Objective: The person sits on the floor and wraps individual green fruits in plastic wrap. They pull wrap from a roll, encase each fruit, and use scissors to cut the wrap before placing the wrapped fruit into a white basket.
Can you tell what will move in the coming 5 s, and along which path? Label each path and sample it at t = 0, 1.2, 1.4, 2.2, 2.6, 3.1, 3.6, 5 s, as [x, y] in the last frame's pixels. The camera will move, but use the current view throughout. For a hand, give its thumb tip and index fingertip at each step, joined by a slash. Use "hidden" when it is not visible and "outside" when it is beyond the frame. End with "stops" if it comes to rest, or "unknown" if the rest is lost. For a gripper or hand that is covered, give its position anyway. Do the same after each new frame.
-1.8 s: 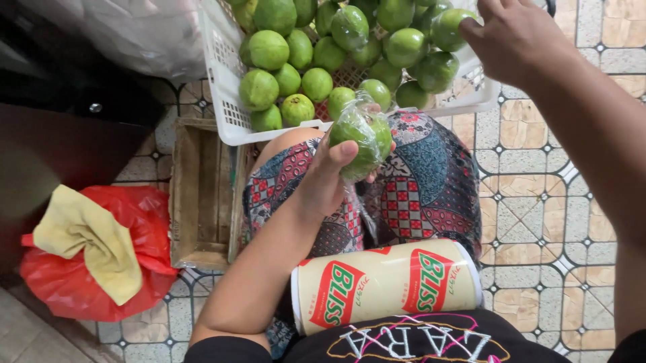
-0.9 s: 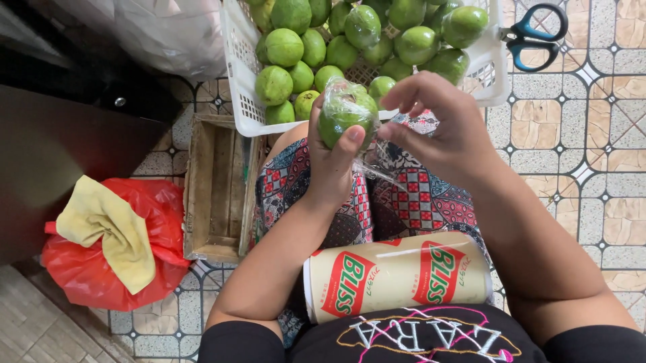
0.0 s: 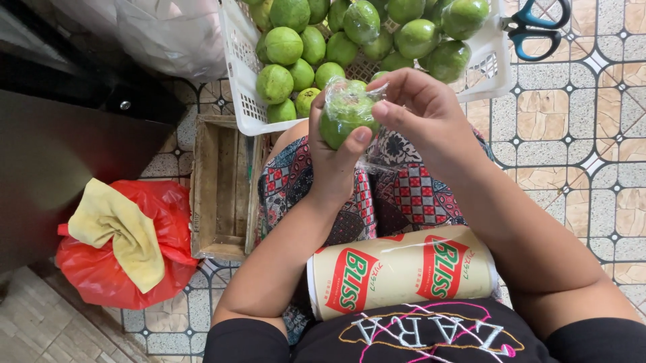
green fruit in clear plastic wrap: [348, 115] [365, 127] [380, 112] [376, 141] [375, 141] [378, 156] [383, 160] [371, 173]
left hand: [366, 131]/[340, 90] [343, 126]/[356, 86] [353, 119]/[359, 85] [407, 165]/[375, 111] [404, 158]/[372, 110] [388, 181]/[396, 133] [402, 193]/[404, 138] [358, 135]/[404, 168]
right hand: [378, 103]/[377, 97] [405, 68]/[399, 73] [411, 70]/[412, 75] [423, 101]/[429, 104] [397, 137]/[402, 100] [418, 123]/[401, 141] [412, 154]/[399, 148] [404, 146]/[408, 148]

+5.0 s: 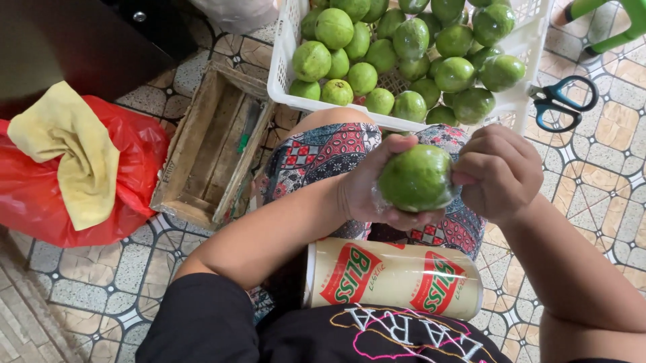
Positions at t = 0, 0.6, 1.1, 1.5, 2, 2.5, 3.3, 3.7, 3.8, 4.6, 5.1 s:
green fruit in clear plastic wrap: [416, 178] [417, 188] [422, 186] [421, 193] [421, 169] [418, 166] [413, 158] [414, 160] [414, 159] [424, 197] [414, 208]
left hand: [415, 139]/[448, 185] [417, 169]/[445, 188] [417, 181]/[444, 166] [421, 191]/[448, 170] [424, 180]/[447, 128] [406, 159]/[427, 144] [403, 138]/[423, 133] [403, 141]/[422, 137] [405, 138]/[422, 136] [414, 194]/[438, 190] [408, 209]/[438, 203]
right hand: [468, 163]/[462, 167] [455, 190]/[460, 182] [478, 181]/[458, 185] [458, 192]/[460, 186] [465, 176]/[448, 154] [504, 171]/[513, 122] [446, 208]/[440, 210] [443, 215]/[440, 218] [440, 221]/[437, 225] [499, 212]/[487, 225] [456, 240]/[461, 234]

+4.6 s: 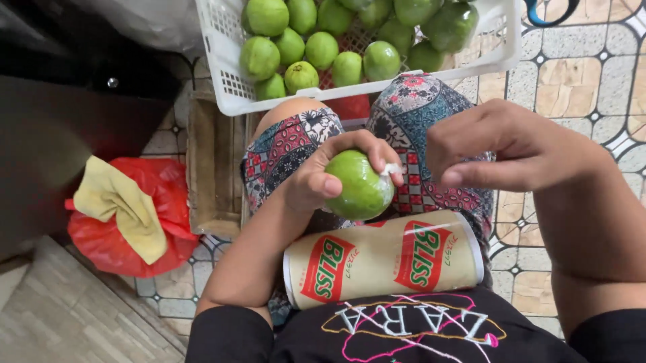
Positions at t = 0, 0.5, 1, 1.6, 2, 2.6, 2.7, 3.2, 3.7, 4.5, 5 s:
green fruit in clear plastic wrap: [358, 185] [351, 199] [357, 199] [366, 204] [338, 189] [323, 148] [324, 140] [374, 106] [344, 121] [342, 119] [334, 129]
left hand: [340, 188]/[378, 170] [338, 205]/[381, 184] [339, 216]/[376, 191] [348, 222]/[375, 153] [308, 188]/[357, 84] [285, 138]/[339, 67] [289, 131]/[336, 66] [314, 121]/[389, 99] [323, 129]/[356, 85] [322, 121]/[337, 92] [346, 155]/[313, 106]
right hand: [448, 177]/[450, 191] [395, 225]/[412, 212] [404, 188]/[419, 181] [407, 190]/[423, 159] [360, 163]/[360, 116] [361, 167]/[344, 108] [359, 177]/[341, 110] [399, 62]/[373, 73] [382, 112]/[375, 93] [384, 105]/[385, 104] [381, 123]/[367, 91]

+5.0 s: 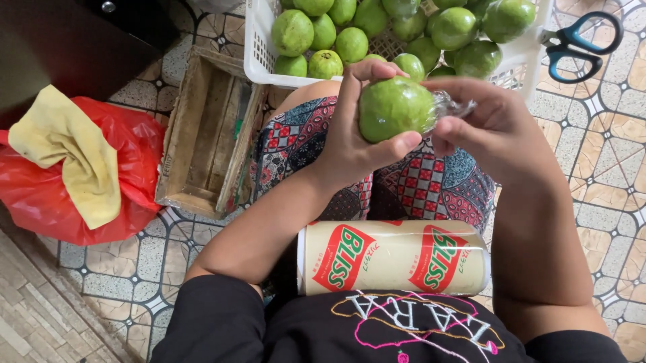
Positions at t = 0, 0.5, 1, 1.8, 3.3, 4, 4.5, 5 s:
green fruit in clear plastic wrap: [396, 111] [412, 98] [416, 119] [414, 134] [411, 152] [405, 148] [410, 145] [405, 149]
left hand: [412, 137]/[390, 80] [396, 122]/[400, 59] [383, 81]/[442, 120] [401, 96]/[427, 100] [429, 165]/[435, 121] [429, 152]/[425, 115] [431, 165]/[427, 118] [428, 149]/[422, 121]
right hand: [446, 115]/[427, 85] [476, 75]/[458, 79] [481, 75]/[459, 90] [466, 86]/[452, 106] [446, 138]/[437, 142] [443, 129]/[433, 132] [435, 133]/[443, 130] [442, 120]/[433, 129]

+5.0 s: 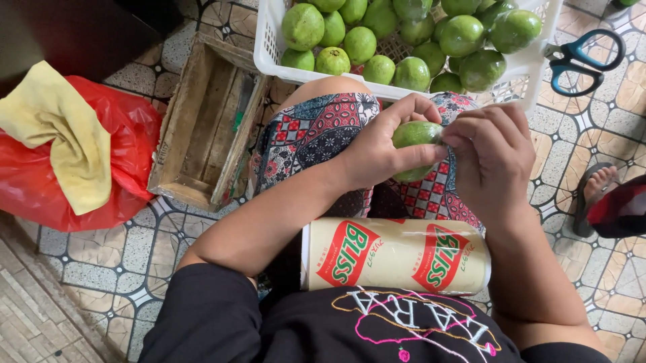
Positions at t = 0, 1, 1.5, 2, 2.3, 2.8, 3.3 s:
green fruit in clear plastic wrap: [417, 150] [411, 150] [421, 143] [429, 141] [430, 144] [409, 138] [433, 169]
left hand: [441, 152]/[435, 124] [404, 145]/[419, 118] [412, 128]/[432, 106] [424, 126]/[437, 107] [424, 129]/[437, 110] [400, 120]/[416, 96] [430, 177]/[449, 154]
right hand: [457, 124]/[446, 133] [498, 143]/[513, 105] [508, 184]/[502, 183] [454, 182]/[447, 185] [454, 185]/[446, 190] [430, 195]/[425, 198] [514, 157]/[497, 169]

